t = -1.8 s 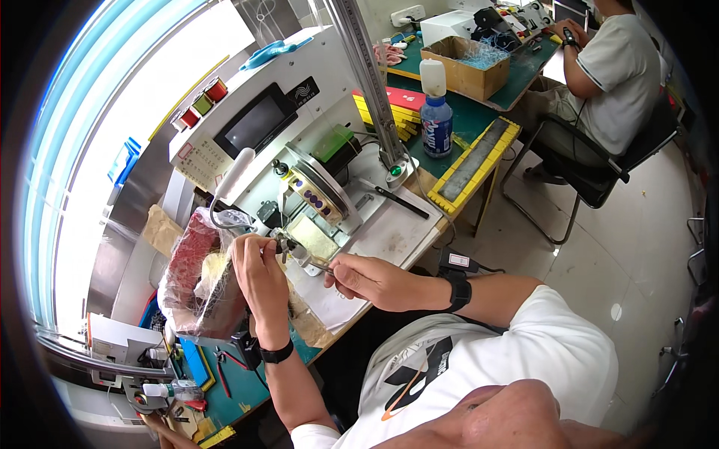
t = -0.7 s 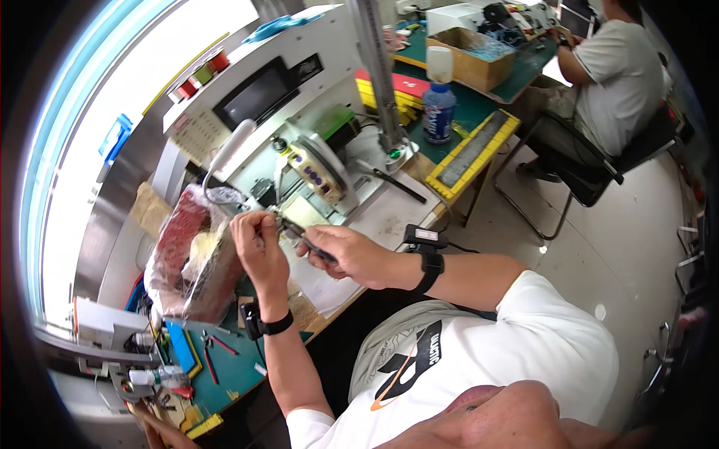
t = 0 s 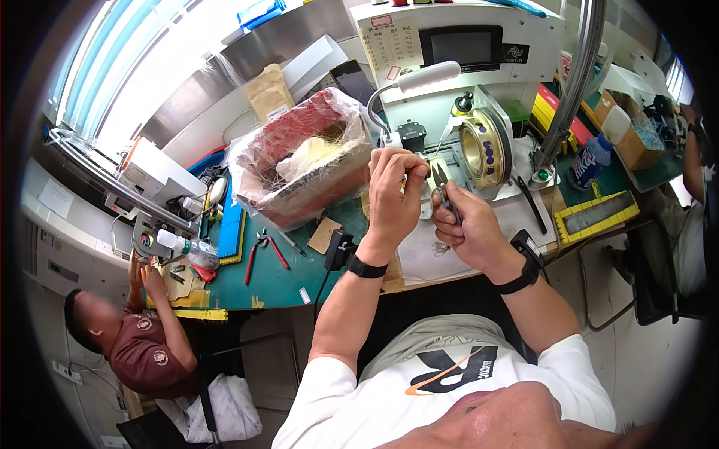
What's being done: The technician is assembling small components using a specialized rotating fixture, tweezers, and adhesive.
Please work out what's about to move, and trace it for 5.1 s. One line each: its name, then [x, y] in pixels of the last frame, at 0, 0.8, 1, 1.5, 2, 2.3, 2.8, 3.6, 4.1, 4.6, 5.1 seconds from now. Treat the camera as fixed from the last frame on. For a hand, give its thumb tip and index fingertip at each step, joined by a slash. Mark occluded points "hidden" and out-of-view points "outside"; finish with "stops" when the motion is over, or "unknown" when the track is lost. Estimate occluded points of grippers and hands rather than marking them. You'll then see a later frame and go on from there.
blue-grey thread snips: [445, 193] [463, 206] [506, 219] [516, 231] stops
white glue bottle: [615, 125] [615, 125] [615, 125] [615, 125] [615, 125] [615, 125] [615, 125] [615, 125] [615, 125] [619, 121] [553, 211]
left hand: [424, 166]/[421, 168] [376, 158]/[376, 159] [323, 145]/[317, 142] [368, 155]/[358, 152] [409, 171]/[416, 182] [407, 171]/[415, 181] [387, 168]/[397, 176] [451, 203]/[446, 196] [446, 202]/[442, 199] stops
right hand: [451, 179]/[438, 200] [467, 209]/[464, 215] [505, 223]/[508, 211] [451, 199]/[447, 185] [437, 152]/[434, 160] [434, 152]/[433, 159] [434, 153]/[433, 159] [461, 194]/[460, 202] [505, 180]/[502, 187] [617, 117]/[625, 118] [550, 212]/[555, 193]

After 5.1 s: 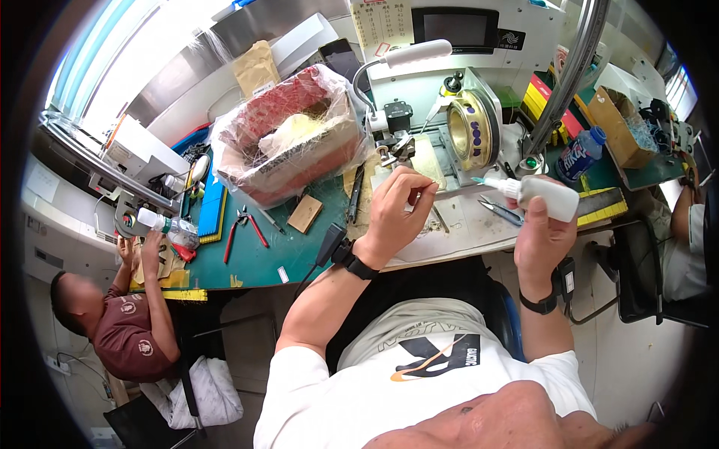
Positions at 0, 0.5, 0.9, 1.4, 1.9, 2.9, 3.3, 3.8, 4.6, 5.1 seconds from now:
white glue bottle: [541, 198] [509, 197] [541, 201] [638, 121] [608, 120] stops
black-handled knife: [509, 172] [509, 172] [509, 172] [509, 172] [509, 172] [530, 188] [501, 174] [528, 195] [515, 169] [515, 169]
left hand: [434, 186]/[428, 185] [436, 187]/[431, 186] [437, 187]/[431, 185] [433, 185]/[428, 185] [436, 186]/[430, 184] [431, 184]/[429, 179] [431, 186]/[432, 180] [434, 186]/[433, 181] [424, 171]/[422, 168] [471, 198]/[471, 192]
right hand: [538, 199]/[544, 180] [491, 200]/[510, 184] [533, 198]/[546, 183] [632, 111]/[633, 110] [607, 128]/[624, 127] [553, 179]/[543, 181] [496, 163]/[498, 168] [539, 189]/[538, 191] [560, 133]/[549, 133] [498, 197]/[507, 178]

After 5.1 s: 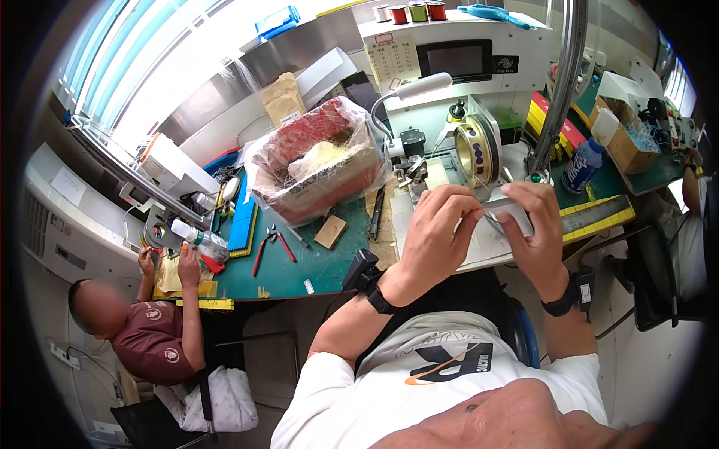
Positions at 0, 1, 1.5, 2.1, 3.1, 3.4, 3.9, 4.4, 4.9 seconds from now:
left hand: [477, 212]/[476, 205] [437, 151]/[428, 150] [444, 172]/[437, 167] [471, 206]/[475, 201] [479, 196]/[482, 201] [477, 197]/[479, 202] [478, 199]/[478, 199] [471, 210]/[469, 211] [460, 213]/[459, 215]
right hand: [502, 209]/[508, 191] [511, 210]/[518, 209] [496, 210]/[498, 211] [484, 214]/[488, 208] unknown

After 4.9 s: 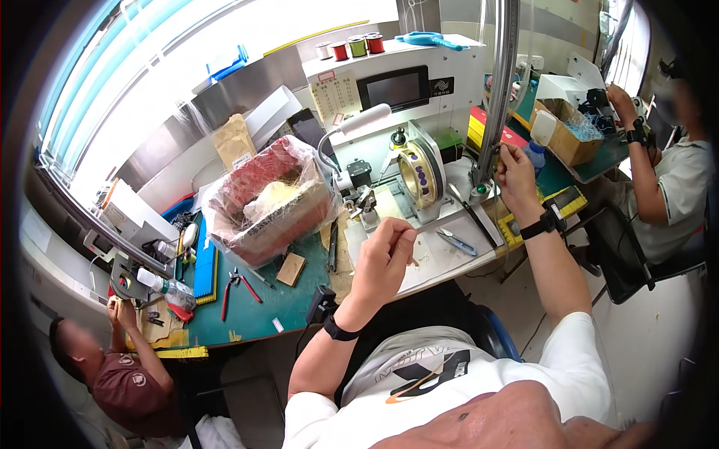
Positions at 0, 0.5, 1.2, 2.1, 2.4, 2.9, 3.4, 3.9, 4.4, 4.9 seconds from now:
left hand: [411, 233]/[410, 236] [430, 295]/[432, 293] [414, 250]/[418, 244] [418, 251]/[422, 244] [422, 250]/[426, 243] [388, 191]/[377, 187] [358, 174]/[359, 179] [366, 186]/[364, 183] [369, 187]/[364, 185] [336, 196]/[339, 198]
right hand: [501, 145]/[497, 146] [503, 180]/[503, 177] [431, 272]/[427, 263] [433, 250]/[435, 245] [434, 244]/[434, 249] [407, 233]/[409, 237] [378, 196]/[375, 205] [373, 185]/[373, 193] [377, 185]/[378, 193] [374, 185]/[379, 192]

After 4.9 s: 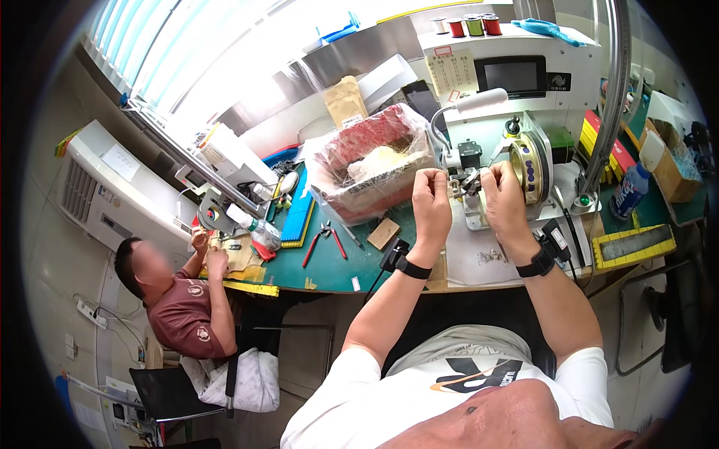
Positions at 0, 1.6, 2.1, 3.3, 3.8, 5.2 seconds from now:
left hand: [442, 172]/[445, 175] [457, 187]/[466, 197] [453, 182]/[461, 198] [454, 193]/[463, 181] [530, 226]/[536, 219] [492, 176]/[496, 156]
right hand: [482, 170]/[485, 178] [485, 170]/[485, 175] [485, 171]/[489, 178] [596, 177]/[588, 179] [516, 266]/[515, 263] [566, 166]/[563, 170]

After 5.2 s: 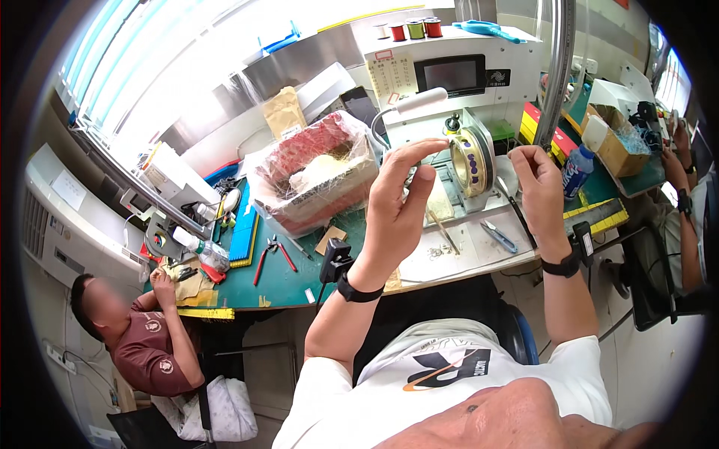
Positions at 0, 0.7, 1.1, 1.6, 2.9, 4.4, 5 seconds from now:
blue-grey thread snips: [499, 237] [499, 237] [499, 237] [499, 237] hidden [496, 231] [523, 221]
thin wooden stick tool: [444, 232] [444, 232] [444, 232] [442, 225] [442, 192] [440, 231] [440, 231]
left hand: [439, 170]/[442, 150] [459, 166]/[457, 163] [405, 164]/[402, 167] [388, 184]/[387, 183] [413, 157]/[419, 160] [425, 183]/[426, 178] [430, 184]/[430, 177]
right hand: [511, 155]/[508, 160] [472, 169]/[467, 165] [505, 166]/[504, 152] [450, 237]/[460, 230] [451, 212]/[457, 214] [501, 237]/[502, 223] [535, 210]/[530, 202]

